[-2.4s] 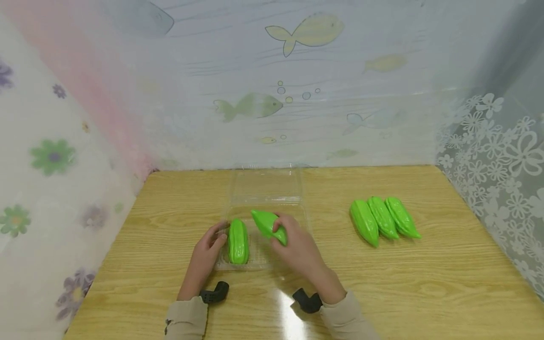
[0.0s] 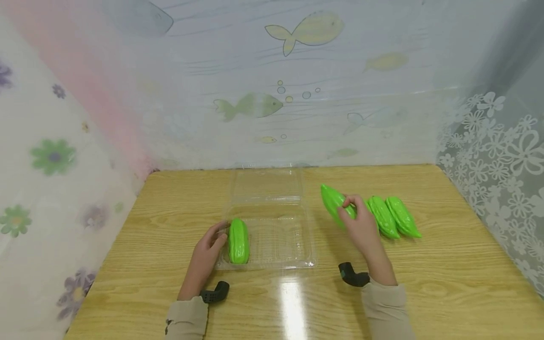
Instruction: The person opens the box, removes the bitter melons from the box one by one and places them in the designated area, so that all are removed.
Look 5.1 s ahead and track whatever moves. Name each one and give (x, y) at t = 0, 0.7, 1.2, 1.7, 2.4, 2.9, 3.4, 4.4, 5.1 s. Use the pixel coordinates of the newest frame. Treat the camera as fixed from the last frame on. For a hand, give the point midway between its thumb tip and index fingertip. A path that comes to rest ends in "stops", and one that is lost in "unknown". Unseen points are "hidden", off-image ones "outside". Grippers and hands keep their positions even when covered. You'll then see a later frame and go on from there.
green toy bitter melon: (337, 205) (368, 202) (384, 203) (409, 206) (429, 207) (425, 210) (421, 213) stops
right hand: (339, 206) (366, 205) (382, 201) (411, 203) (429, 209) (428, 215) (424, 216) (422, 218) (430, 220)

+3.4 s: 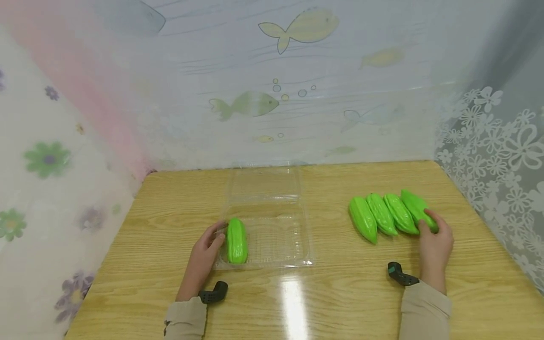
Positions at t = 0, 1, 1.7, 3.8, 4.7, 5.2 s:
right hand: (422, 213) (420, 215) (429, 217) (328, 214) (268, 226) (253, 234)

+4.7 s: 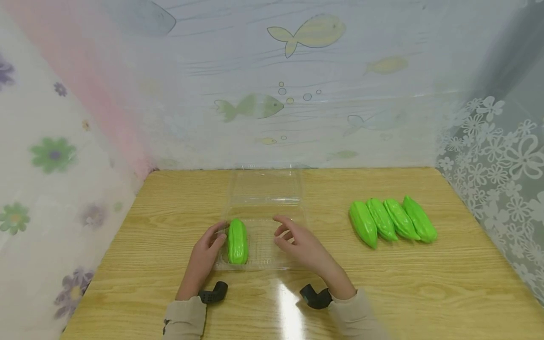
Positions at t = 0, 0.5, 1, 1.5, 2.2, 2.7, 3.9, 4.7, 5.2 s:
green toy bitter melon: (237, 243) (237, 243) (237, 243) (237, 242) (235, 238) (234, 234) (243, 232) (255, 222) (264, 216)
right hand: (270, 227) (255, 234) (244, 232) (233, 240) (231, 240) (230, 240) (236, 236) (252, 222) (260, 216)

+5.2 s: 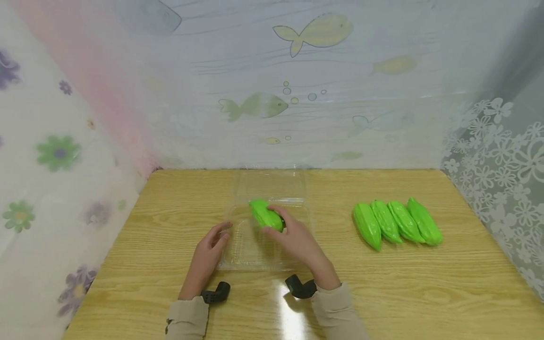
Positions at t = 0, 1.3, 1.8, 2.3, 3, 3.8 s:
green toy bitter melon: (267, 216) (305, 205) (322, 203) (336, 204) (348, 208) (354, 213)
right hand: (263, 217) (303, 204) (320, 200) (335, 201) (345, 205) (350, 207)

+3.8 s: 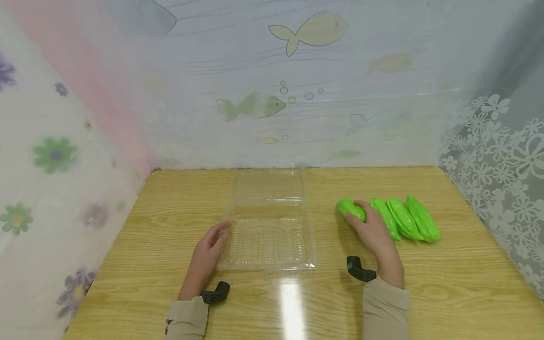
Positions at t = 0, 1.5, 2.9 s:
green toy bitter melon: (352, 212) (341, 219) (344, 219)
right hand: (349, 206) (341, 215) (339, 216)

